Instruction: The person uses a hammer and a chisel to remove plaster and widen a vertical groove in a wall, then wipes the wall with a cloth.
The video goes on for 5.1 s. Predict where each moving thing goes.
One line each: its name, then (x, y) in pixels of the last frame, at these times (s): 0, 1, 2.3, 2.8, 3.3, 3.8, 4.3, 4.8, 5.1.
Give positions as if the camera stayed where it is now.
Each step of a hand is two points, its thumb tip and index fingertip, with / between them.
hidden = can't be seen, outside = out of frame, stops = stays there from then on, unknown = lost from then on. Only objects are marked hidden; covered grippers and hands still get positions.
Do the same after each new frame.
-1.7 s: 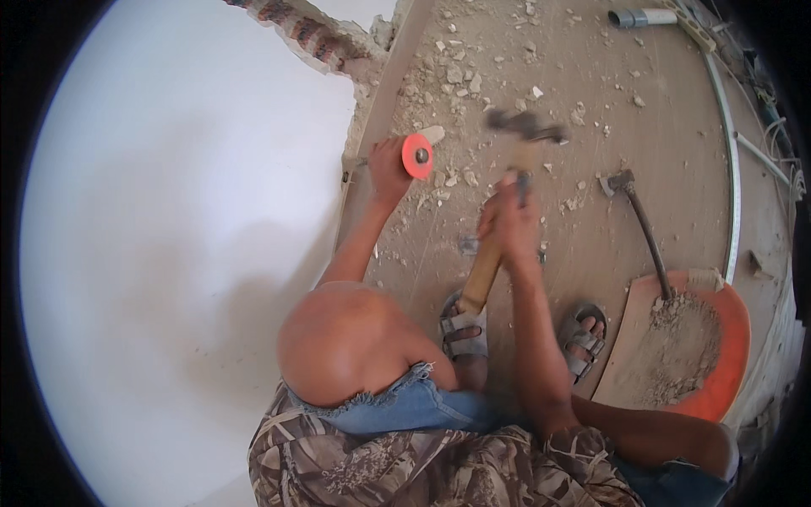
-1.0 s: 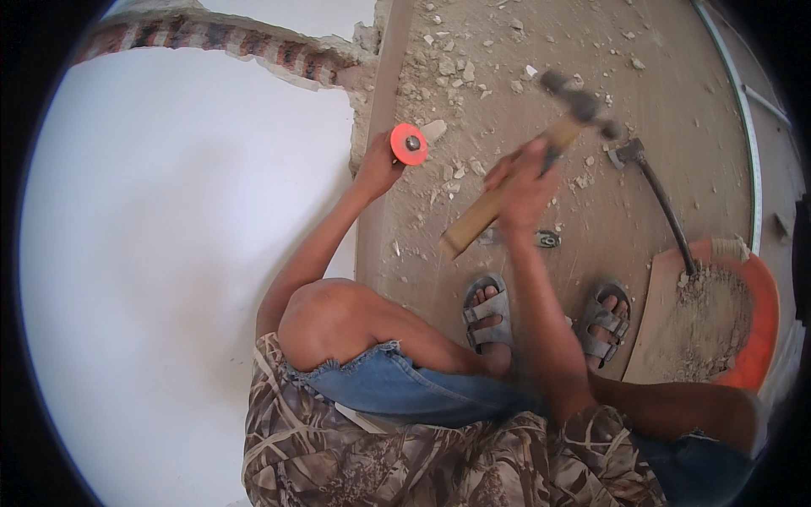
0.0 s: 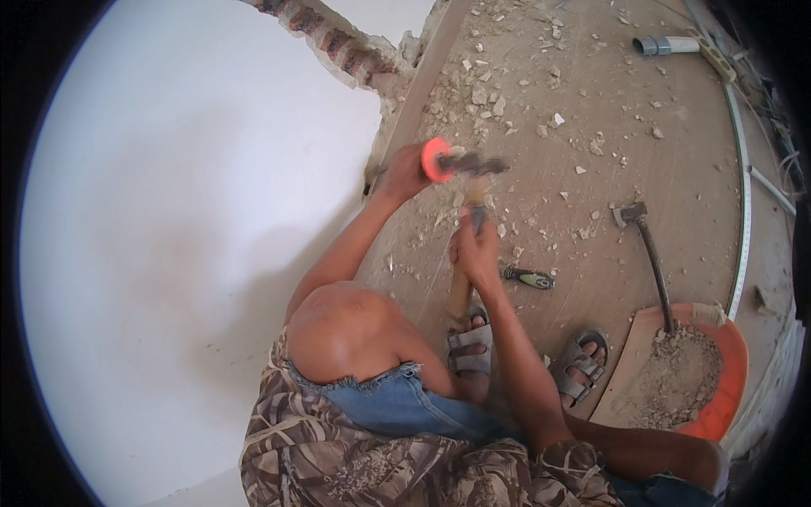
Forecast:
ball-peen hammer with wooden handle: (473, 222) (557, 183) (521, 201) (519, 204) (575, 207) (605, 190) (474, 196) (460, 204) (513, 205)
chisel with orange hand guard: (408, 166) (408, 166) (415, 175) (406, 153) (407, 153) (407, 158) (383, 151) (387, 151) (423, 167)
left hand: (441, 171)/(437, 151) (440, 170)/(434, 158) (450, 177)/(445, 161) (440, 154)/(436, 139) (444, 153)/(436, 135) (440, 161)/(433, 148) (422, 152)/(414, 137) (427, 150)/(420, 134) (460, 176)/(453, 160)
right hand: (480, 209)/(476, 220) (552, 180)/(556, 172) (514, 186)/(514, 197) (502, 196)/(503, 195) (562, 196)/(554, 186) (604, 175)/(592, 182) (465, 190)/(470, 190) (450, 200)/(460, 196) (504, 195)/(503, 205)

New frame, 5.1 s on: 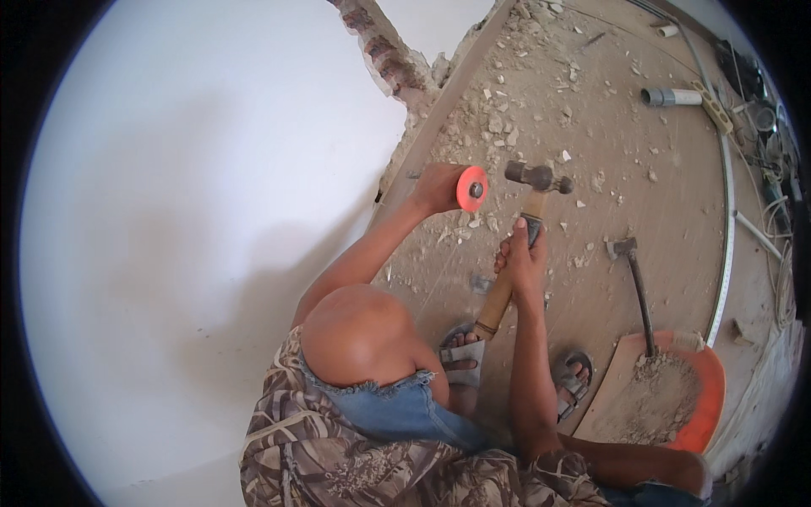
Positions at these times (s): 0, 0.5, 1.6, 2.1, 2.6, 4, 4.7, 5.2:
ball-peen hammer with wooden handle: (526, 228) (578, 226) (504, 229) (485, 220) (557, 239) (580, 243) (580, 243) (586, 232)
chisel with orange hand guard: (442, 183) (426, 168) (426, 173) (425, 163) (452, 246) (438, 304) stops
putty knife with black and green handle: (503, 290) (503, 290) (503, 290) (503, 290) (503, 290) (491, 261) (431, 243) (397, 218)
left hand: (475, 197)/(472, 180) (460, 182)/(457, 164) (463, 190)/(460, 170) (462, 175)/(460, 156) (481, 258)/(475, 243) (495, 290)/(501, 301) (434, 226)/(439, 232) (422, 210)/(424, 216)
right hand: (520, 218)/(516, 228) (579, 219)/(562, 221) (499, 220)/(496, 228) (482, 213)/(484, 218) (548, 233)/(551, 236) (505, 289)/(513, 269) (588, 231)/(600, 227) (580, 236)/(597, 227)

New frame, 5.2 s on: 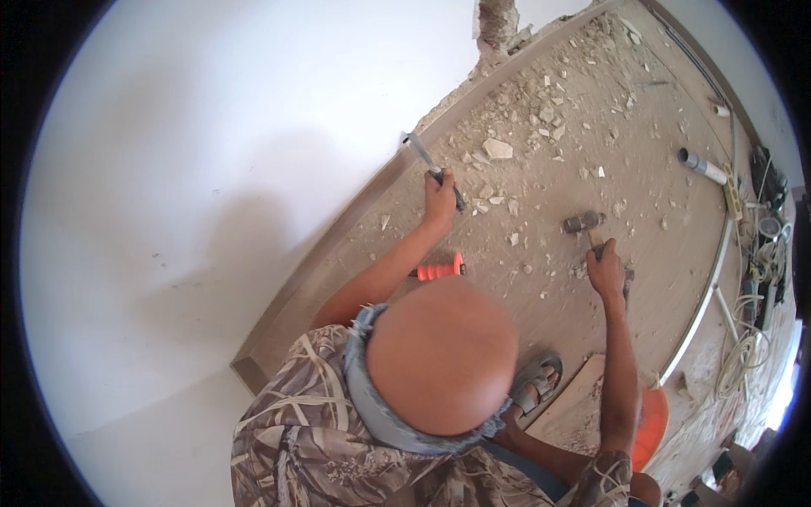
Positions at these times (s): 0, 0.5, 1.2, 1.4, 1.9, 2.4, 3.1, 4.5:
ball-peen hammer with wooden handle: (598, 251) (640, 244) (481, 171) (469, 173) (467, 170) (495, 170) (499, 179) (464, 170)
left hand: (449, 169)/(447, 175) (448, 174)/(448, 182) (452, 178)/(455, 181) (450, 178)/(451, 180) (452, 177)/(453, 182) (462, 181)/(461, 191) (454, 174)/(456, 184) (455, 176)/(459, 176)
right hand: (588, 252)/(605, 249) (624, 263)/(629, 229) (465, 172)/(474, 164) (457, 176)/(467, 168) (458, 173)/(466, 159) (479, 162)/(492, 160) (483, 173)/(492, 160) (451, 171)/(459, 159)

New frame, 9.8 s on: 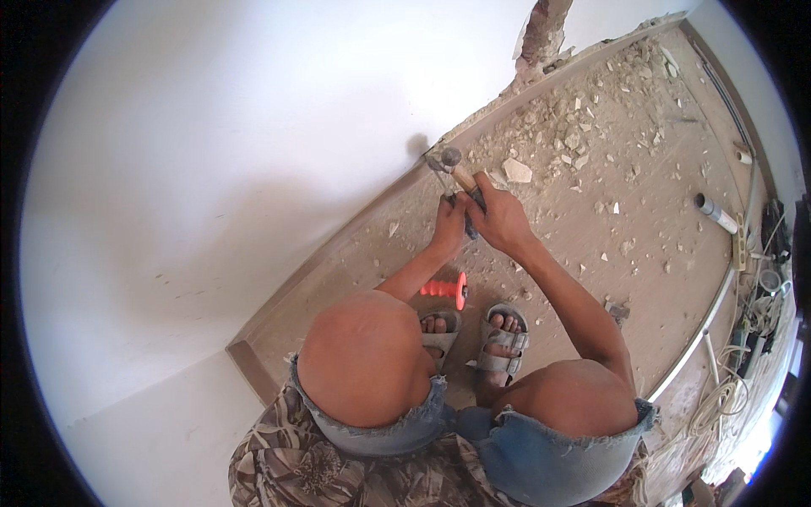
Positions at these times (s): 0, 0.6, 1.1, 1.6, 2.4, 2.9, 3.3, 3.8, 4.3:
ball-peen hammer with wooden handle: (475, 194) (476, 194) (468, 196) (477, 191) (469, 196) (473, 195) (470, 195) (476, 198) (529, 208)
right hand: (468, 199)/(477, 184) (466, 195)/(476, 182) (462, 200)/(473, 188) (462, 194)/(472, 178) (458, 199)/(472, 185) (461, 198)/(472, 185) (457, 198)/(468, 183) (468, 199)/(478, 184) (517, 202)/(526, 198)

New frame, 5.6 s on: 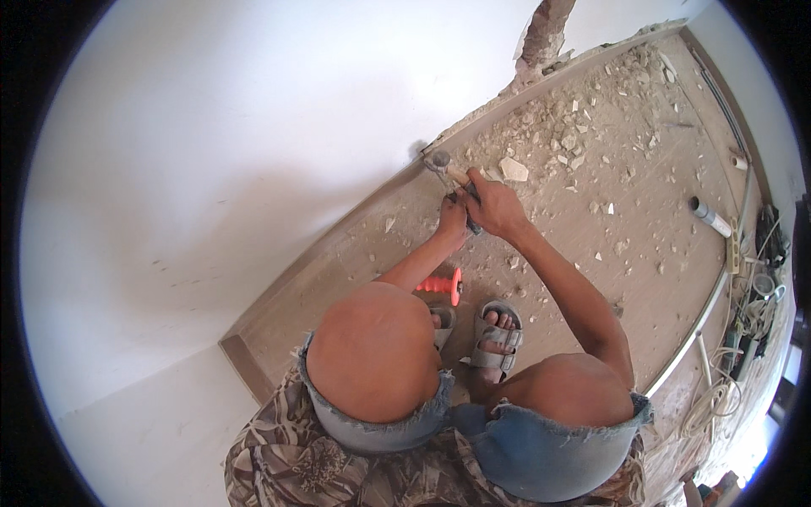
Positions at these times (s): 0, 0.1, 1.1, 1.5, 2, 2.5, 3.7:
ball-peen hammer with wooden handle: (470, 189) (475, 185) (496, 197) (467, 189) (468, 189) (481, 185) (470, 187)
left hand: (464, 187)/(475, 190) (462, 186)/(473, 190) (453, 180)/(460, 191) (461, 188)/(470, 191) (458, 188)/(469, 190) (461, 195)/(468, 207) (465, 186)/(475, 188)
right hand: (463, 194)/(472, 179) (464, 191)/(475, 177) (482, 192)/(494, 182) (458, 194)/(469, 181) (460, 192)/(471, 180) (469, 185)/(482, 180) (460, 190)/(472, 177)

